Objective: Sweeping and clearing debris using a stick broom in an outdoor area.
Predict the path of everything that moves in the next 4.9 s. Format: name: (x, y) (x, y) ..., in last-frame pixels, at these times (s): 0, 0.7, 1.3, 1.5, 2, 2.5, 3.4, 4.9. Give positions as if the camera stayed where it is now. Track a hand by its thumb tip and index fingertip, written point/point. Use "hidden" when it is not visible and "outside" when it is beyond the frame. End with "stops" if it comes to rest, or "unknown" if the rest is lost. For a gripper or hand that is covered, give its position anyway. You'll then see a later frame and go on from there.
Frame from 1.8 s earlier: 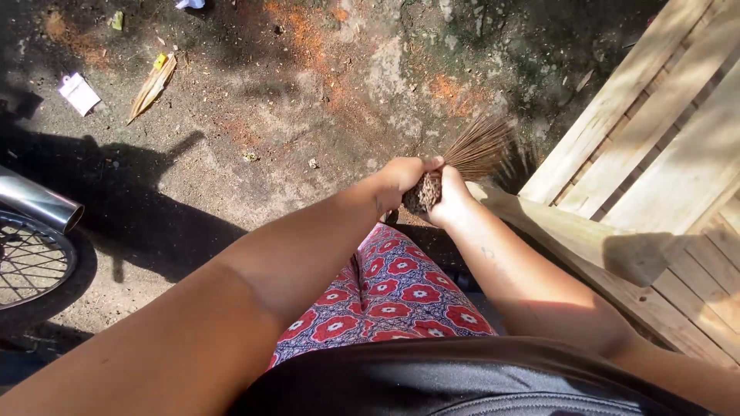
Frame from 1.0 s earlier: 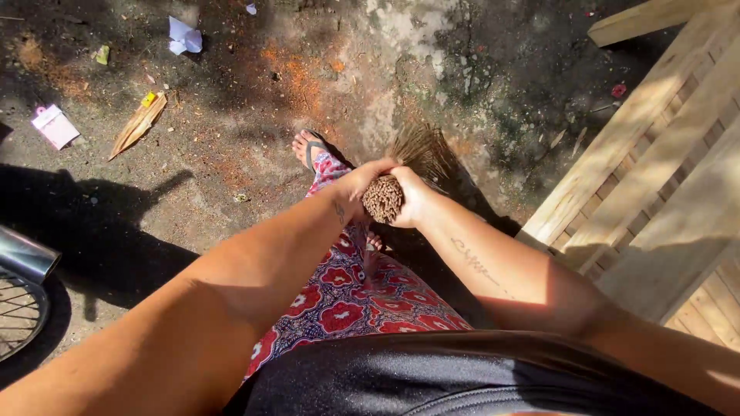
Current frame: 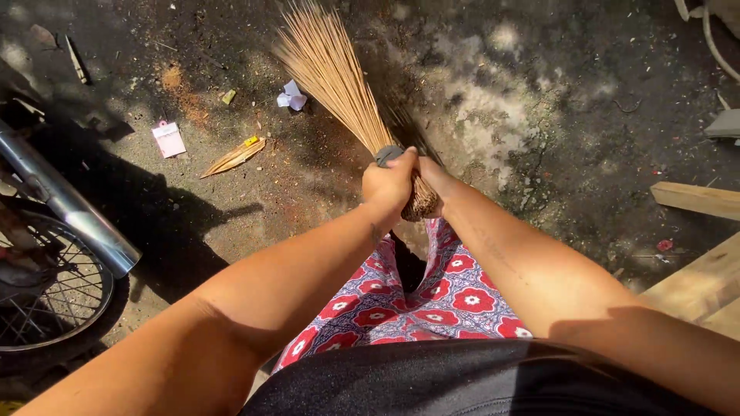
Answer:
stick broom: (358, 113) (640, 12) outside outside outside outside outside outside
left hand: (412, 150)/(387, 168) (670, 40)/(634, 71) outside outside outside outside outside outside
right hand: (393, 157)/(384, 170) (650, 51)/(626, 62) outside outside outside outside outside outside

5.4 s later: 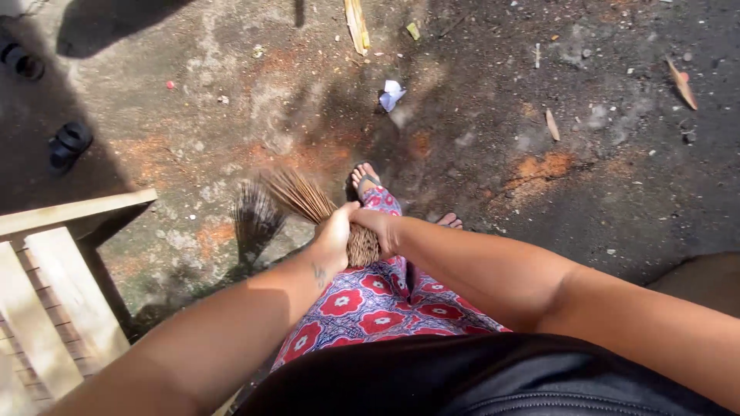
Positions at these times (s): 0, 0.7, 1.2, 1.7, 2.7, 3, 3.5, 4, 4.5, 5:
stick broom: (321, 210) (298, 106) (408, 5) (399, 59) outside outside outside outside outside outside
long dry leaf: (356, 25) (356, 25) outside outside outside stops
left hand: (354, 202)/(358, 209) (314, 136)/(315, 136) (296, 94)/(310, 111) (409, 53)/(407, 80) outside outside outside outside outside outside
right hand: (344, 220)/(337, 241) (305, 154)/(293, 170) (412, 4)/(407, 19) (416, 56)/(407, 74) outside outside outside outside outside outside

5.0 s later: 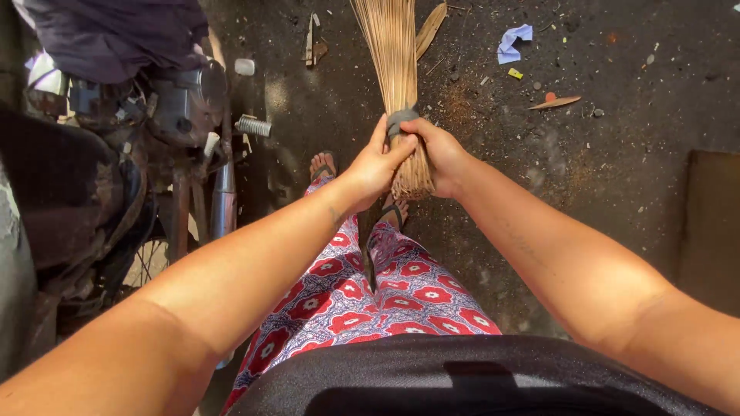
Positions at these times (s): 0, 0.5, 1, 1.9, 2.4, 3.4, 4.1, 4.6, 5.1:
stick broom: (397, 87) (432, 244) (409, 89) (560, 195) (568, 82) outside outside outside outside
crumpled lavender paper: (513, 42) (513, 42) (513, 42) (513, 42) (513, 42) outside outside stops
small yellow wrapper: (515, 73) (515, 73) (515, 73) (515, 73) (515, 73) outside outside stops
narrow brown leaf: (556, 103) (556, 103) (556, 103) (556, 103) (680, 49) hidden hidden hidden hidden
left hand: (408, 138)/(386, 118) (398, 165)/(395, 178) (381, 102)/(378, 132) (480, 136)/(471, 154) (551, 121)/(531, 150) outside/(622, 12) outside outside outside
right hand: (404, 120)/(387, 137) (443, 233)/(436, 226) (403, 160)/(386, 160) (536, 246)/(515, 242) (566, 128)/(550, 138) (629, 0)/(606, 8) outside outside outside

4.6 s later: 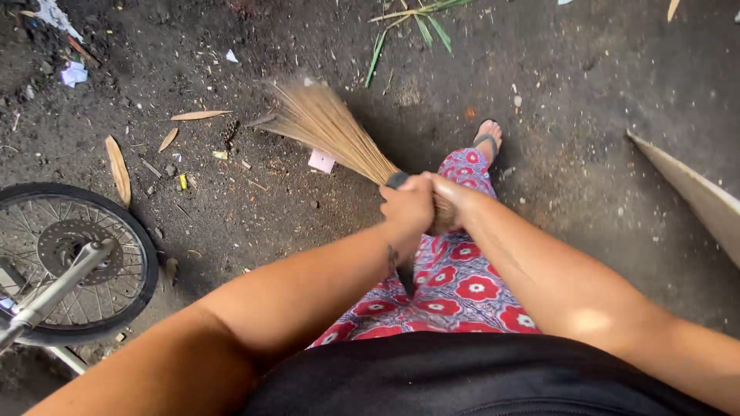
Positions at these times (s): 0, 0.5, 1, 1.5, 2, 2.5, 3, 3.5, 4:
stick broom: (358, 153) outside outside outside outside outside outside outside outside
green leafy sprig: (410, 18) (410, 18) (410, 18) outside (149, 133) stops
crumpled white paper: hidden outside outside outside (118, 157) (118, 157) (118, 157) hidden hidden
left hand: (427, 178)/(377, 189) outside/(581, 8) outside/(532, 6) outside outside outside outside outside outside
right hand: (411, 178)/(403, 197) outside outside outside outside outside outside outside outside

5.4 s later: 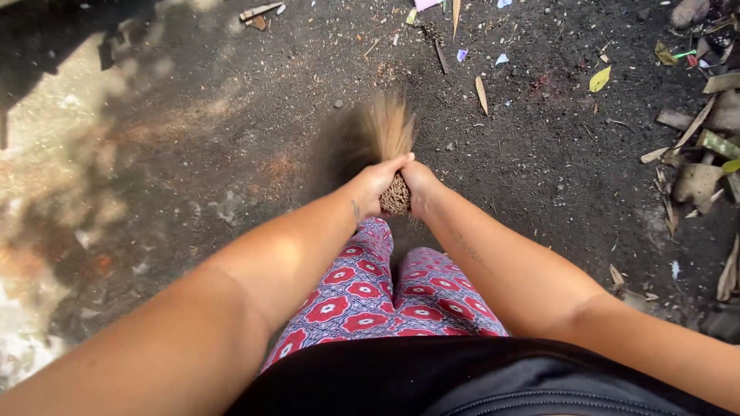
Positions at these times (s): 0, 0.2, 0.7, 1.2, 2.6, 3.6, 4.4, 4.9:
stick broom: (391, 150) (381, 113) (347, 119) (310, 110) outside outside outside outside
left hand: (410, 155)/(421, 173) (367, 177)/(373, 187) (361, 130)/(363, 150) (341, 72)/(361, 98) outside outside outside outside/(546, 19)
right hand: (395, 160)/(380, 173) (358, 184)/(351, 193) (347, 140)/(338, 154) (335, 96)/(325, 116) outside outside outside outside

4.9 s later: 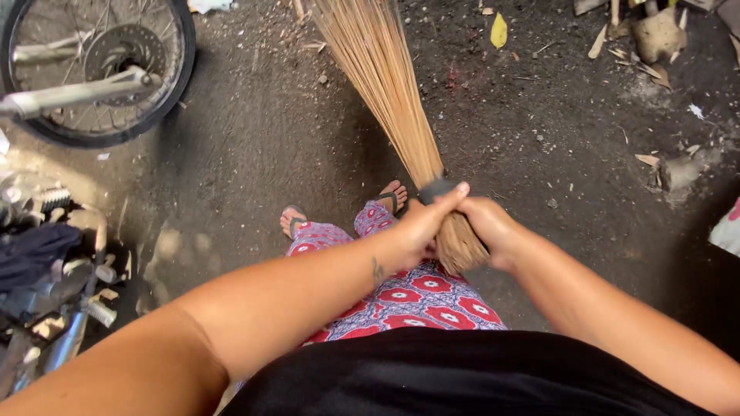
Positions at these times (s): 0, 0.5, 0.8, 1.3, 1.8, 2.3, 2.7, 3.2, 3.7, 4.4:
stick broom: (402, 127) (406, 122) (416, 86) outside outside outside outside outside outside outside
left hand: (462, 189)/(432, 207) (399, 123)/(410, 132) (409, 149)/(417, 163) (482, 50)/(452, 50) outside/(483, 6) outside outside outside outside outside
right hand: (444, 196)/(427, 216) (410, 128)/(395, 141) (423, 160)/(403, 170) (490, 69)/(466, 89) outside outside/(724, 17) outside outside outside outside

